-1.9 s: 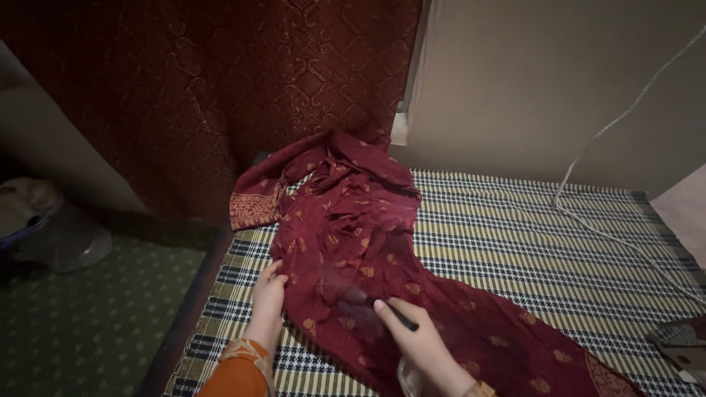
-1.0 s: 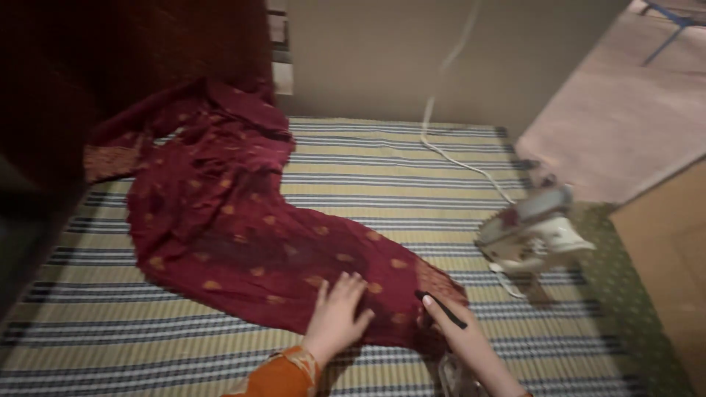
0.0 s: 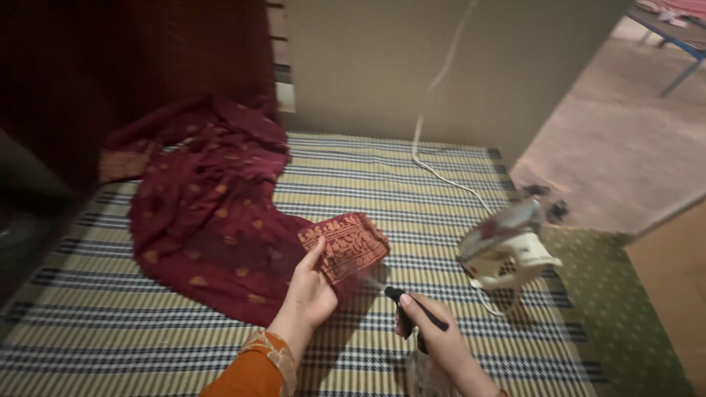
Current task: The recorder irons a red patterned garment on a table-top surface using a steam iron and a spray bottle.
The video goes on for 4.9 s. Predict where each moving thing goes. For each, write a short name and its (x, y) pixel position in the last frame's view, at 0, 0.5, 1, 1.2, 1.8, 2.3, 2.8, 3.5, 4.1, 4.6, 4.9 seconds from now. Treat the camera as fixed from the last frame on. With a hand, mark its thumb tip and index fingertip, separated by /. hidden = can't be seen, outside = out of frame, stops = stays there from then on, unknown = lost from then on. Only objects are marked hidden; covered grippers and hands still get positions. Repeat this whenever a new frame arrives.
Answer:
red garment with gold pattern: (215, 210) (163, 186) (112, 180) (109, 180) (122, 190) (112, 166) (112, 166) (152, 182) (200, 211) (219, 224) (226, 214)
clear spray bottle with black trigger: (421, 355) (292, 298) (231, 298) (232, 288) (222, 259) (118, 258) (68, 251) (19, 282) (22, 305) stops
left hand: (321, 237)/(349, 235) (104, 179)/(146, 168) outside outside outside (135, 263)/(159, 247) (57, 249)/(96, 229) (30, 259)/(2, 269) (214, 272)/(201, 281) (204, 272)/(207, 268) (202, 297)/(180, 303)
right hand: (406, 302)/(397, 320) (272, 246)/(267, 265) (193, 267)/(207, 286) (186, 264)/(205, 275) (182, 212)/(206, 215) (70, 186)/(89, 180) (132, 237)/(137, 232) (276, 206)/(280, 205) (410, 264)/(415, 256) (451, 317)/(429, 284) (446, 328)/(440, 294)

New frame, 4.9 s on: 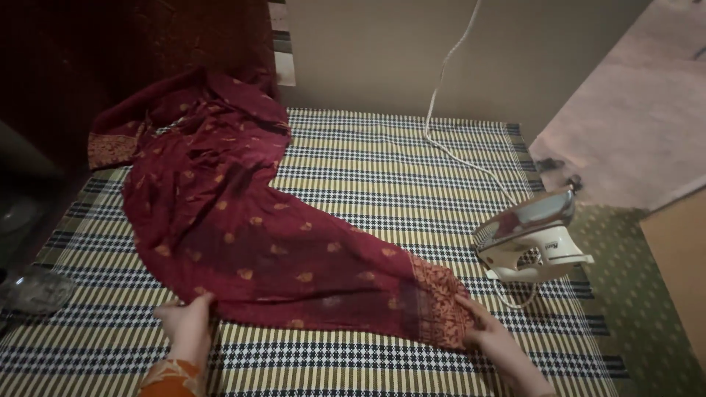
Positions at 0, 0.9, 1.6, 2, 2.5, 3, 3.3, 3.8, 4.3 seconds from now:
red garment with gold pattern: (232, 210) (228, 189) (236, 186) (237, 198) (234, 204) (236, 208) (231, 213) stops
left hand: (209, 294)/(187, 299) (273, 205)/(280, 193) (205, 254)/(188, 243) (192, 280)/(168, 296) (159, 285)/(146, 286) (267, 310)/(265, 320) (315, 332)/(316, 334) (360, 342)/(363, 346) (357, 350)/(358, 355)
right hand: (464, 334)/(458, 297) (448, 310)/(442, 307) (454, 328)/(463, 320) (463, 337)/(473, 328) (472, 340)/(476, 335) (421, 336)/(427, 332) (381, 351)/(384, 340) (396, 367)/(381, 350) (388, 343)/(368, 326)

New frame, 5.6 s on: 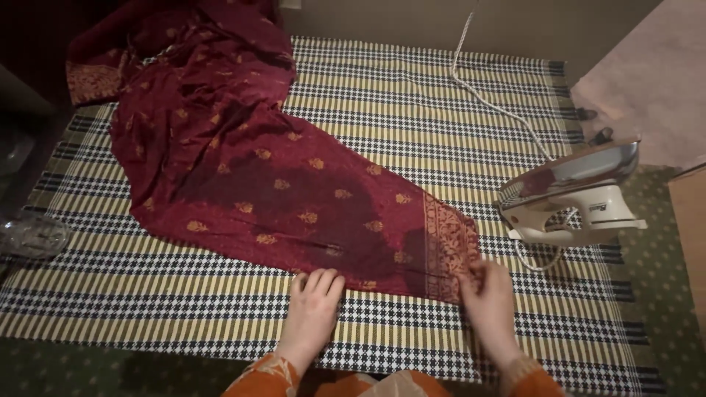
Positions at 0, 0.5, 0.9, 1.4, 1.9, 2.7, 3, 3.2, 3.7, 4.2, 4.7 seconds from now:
left hand: (328, 303)/(340, 277) (318, 309)/(337, 281) (320, 302)/(335, 275) (310, 297)/(327, 275) (301, 301)/(323, 274) (397, 316)/(409, 303) (399, 315)/(408, 302) (398, 314)/(405, 304) (410, 306)/(421, 293) (437, 321)/(433, 252) (446, 299)/(450, 240)
right hand: (457, 278)/(470, 267) (471, 294)/(475, 294) (465, 294)/(469, 268) (458, 308)/(451, 296) (461, 303)/(457, 294) (448, 306)/(457, 295) (446, 308)/(457, 296) (446, 309)/(456, 297) (447, 308)/(438, 284) (520, 296)/(542, 284) (575, 221)/(577, 217)

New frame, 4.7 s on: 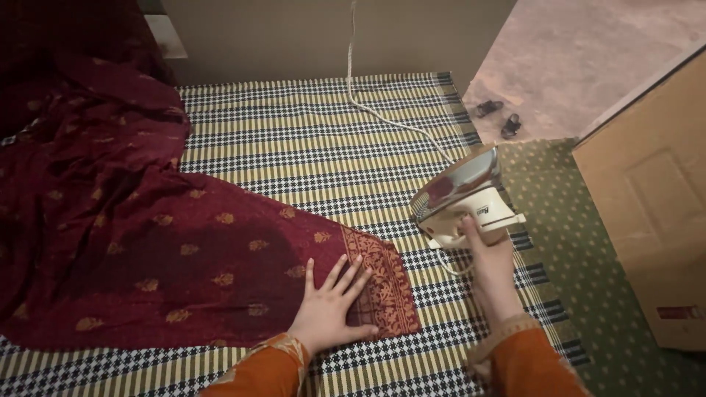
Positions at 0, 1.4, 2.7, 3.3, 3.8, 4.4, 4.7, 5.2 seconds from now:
white steam iron: (463, 203) (389, 276) (356, 288) (406, 280) (369, 295) (291, 312) (247, 315) (161, 326)
left hand: (377, 326)/(366, 266) (303, 241)/(306, 223) (133, 323)/(87, 352) (112, 341)/(107, 343) (103, 349)/(95, 350) (99, 348)/(91, 351) (97, 345)/(89, 347) (89, 334)/(98, 328)
right hand: (470, 220)/(474, 214) (368, 257)/(390, 262) (334, 300)/(342, 282) (386, 290)/(394, 275) (362, 312)/(358, 276) (272, 332)/(287, 303) (221, 333)/(237, 302) (126, 352)/(163, 321)

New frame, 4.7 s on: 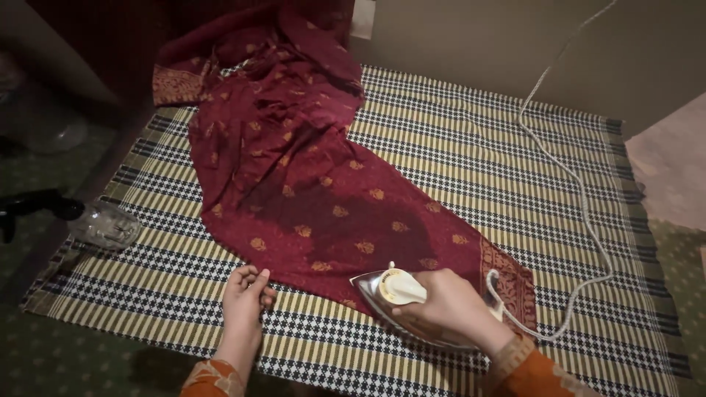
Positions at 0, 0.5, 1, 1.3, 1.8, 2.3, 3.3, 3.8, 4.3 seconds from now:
red garment with gold pattern: (303, 171) (310, 167) (305, 164) (306, 166) (301, 168) (306, 168) (303, 166) (313, 161) (309, 156)
white steam iron: (419, 307) (353, 286) (423, 310) (481, 308) (392, 268) (337, 242) (485, 302) (524, 302) (456, 249)
left hand: (265, 271)/(258, 270) (263, 260)/(265, 257) (280, 240)/(275, 242) (270, 233)/(268, 246) (245, 227)/(249, 226) (235, 237)/(238, 246) (376, 247)/(381, 226) (390, 181)/(404, 163) (387, 156)/(380, 146)
right hand: (395, 313)/(403, 289) (324, 296)/(346, 279) (403, 328)/(413, 308) (454, 305)/(470, 295) (370, 272)/(383, 257) (312, 246)/(334, 228) (466, 293)/(483, 283) (508, 292)/(524, 294) (438, 239)/(455, 240)

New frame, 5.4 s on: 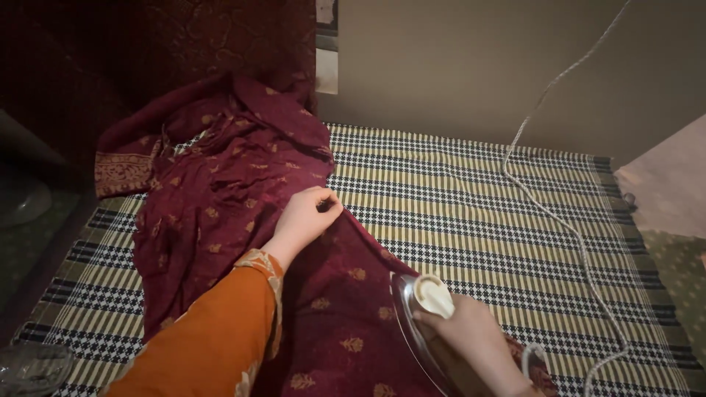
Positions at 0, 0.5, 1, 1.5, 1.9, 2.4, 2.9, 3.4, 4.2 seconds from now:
red garment with gold pattern: (276, 243) (263, 254) (264, 255) (253, 262) (259, 262) (258, 264) (250, 266) stops
white steam iron: (439, 329) (366, 255) (401, 322) (381, 298) (381, 324) (343, 340) (323, 383) (273, 377) (404, 352)
left hand: (339, 207)/(334, 208) (257, 275)/(244, 260) (197, 356)/(173, 374) (168, 369)/(181, 353) (175, 368)/(190, 352) (181, 375)/(195, 354) (184, 364)/(189, 360) (162, 381)/(153, 368) (267, 370)/(254, 327)
right hand: (416, 314)/(440, 313) (341, 243)/(365, 238) (370, 310)/(386, 301) (352, 280)/(378, 273) (347, 306)/(365, 304) (318, 329)/(341, 313) (290, 379)/(308, 359) (232, 376)/(268, 354) (377, 338)/(401, 325)

